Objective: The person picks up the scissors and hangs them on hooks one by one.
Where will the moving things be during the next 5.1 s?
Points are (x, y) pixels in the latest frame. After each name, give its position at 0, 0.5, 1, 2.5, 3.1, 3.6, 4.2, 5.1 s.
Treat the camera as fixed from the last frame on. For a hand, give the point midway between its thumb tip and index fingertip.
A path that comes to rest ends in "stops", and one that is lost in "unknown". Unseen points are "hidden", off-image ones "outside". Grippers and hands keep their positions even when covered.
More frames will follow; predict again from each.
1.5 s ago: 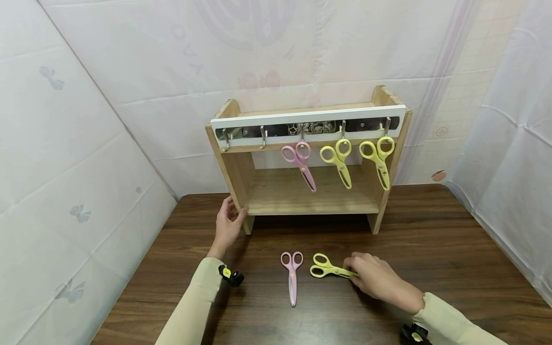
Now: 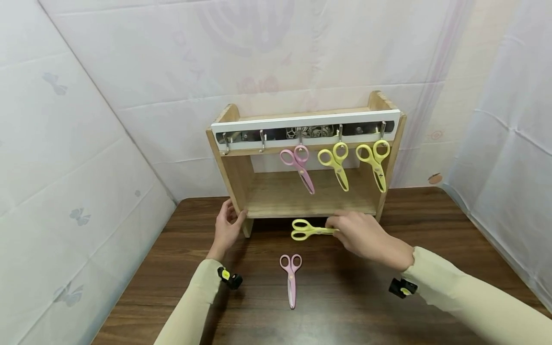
yellow scissors: (312, 230) (285, 202) (272, 175) (267, 169) stops
right hand: (325, 232) (299, 208) (283, 190) (275, 193) (269, 190) (267, 190) (266, 192) (271, 234)

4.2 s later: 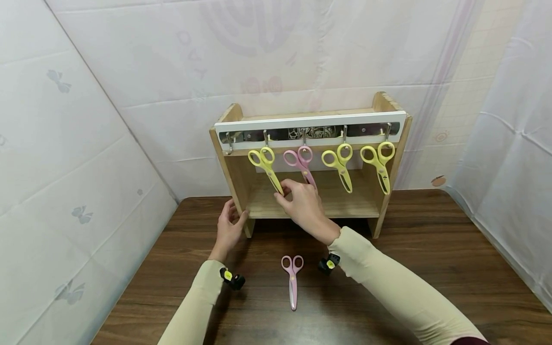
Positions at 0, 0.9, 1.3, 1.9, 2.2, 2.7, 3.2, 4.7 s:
pink scissors: (292, 277) (292, 277) (292, 277) (293, 277) (292, 276) (295, 278) (308, 281) (300, 277)
right hand: (269, 192) (274, 235) (275, 277) (280, 294) (282, 296) (287, 299) (313, 286) (309, 279)

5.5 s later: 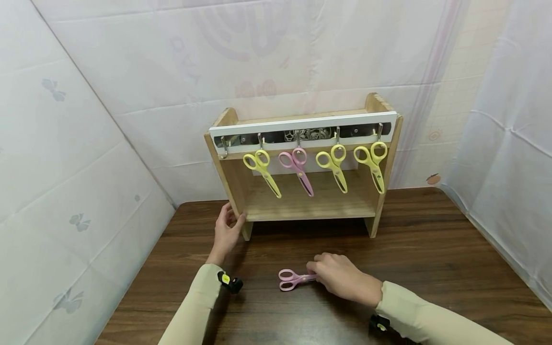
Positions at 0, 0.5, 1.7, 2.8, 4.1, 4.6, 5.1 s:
pink scissors: (299, 279) (292, 253) (244, 195) (235, 174) (229, 173) stops
right hand: (309, 278) (304, 251) (255, 202) (243, 188) (234, 197) (234, 199) (237, 202)

